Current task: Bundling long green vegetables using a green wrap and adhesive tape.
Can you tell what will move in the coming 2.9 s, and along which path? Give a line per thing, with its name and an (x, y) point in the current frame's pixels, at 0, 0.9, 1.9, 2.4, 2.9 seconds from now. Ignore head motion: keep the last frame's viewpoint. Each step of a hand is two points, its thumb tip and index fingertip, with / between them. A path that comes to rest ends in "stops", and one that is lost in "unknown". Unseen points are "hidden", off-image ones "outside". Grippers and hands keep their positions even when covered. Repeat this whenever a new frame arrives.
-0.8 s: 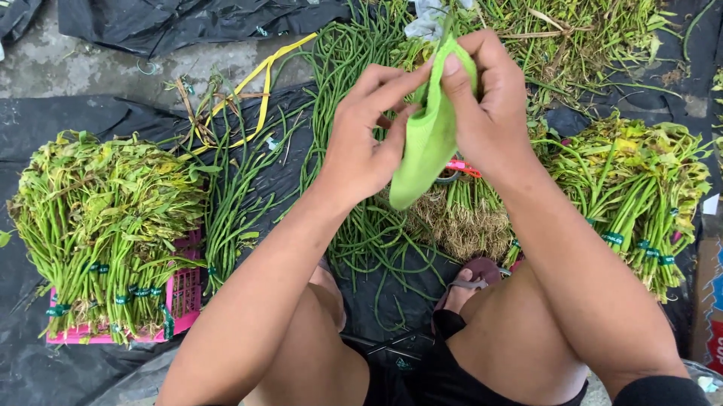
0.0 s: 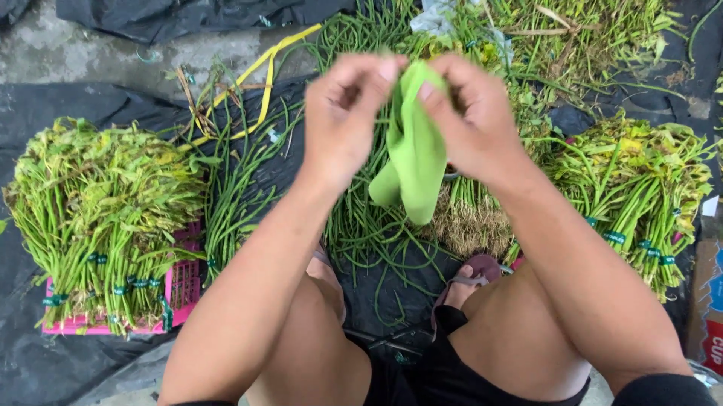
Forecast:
light green cloth wrap: (416, 147) (442, 179) (443, 180) (420, 165) (452, 192)
long green bean: (400, 74) (327, 64) (336, 61) (381, 69) (325, 82)
left hand: (390, 69)/(396, 71) (347, 52)/(337, 72) (368, 58)/(347, 75) (370, 96)/(376, 112) (303, 41)/(335, 53)
right hand: (422, 78)/(413, 92) (396, 188)/(386, 171) (380, 193)/(376, 192) (404, 101)/(401, 92) (405, 157)/(391, 141)

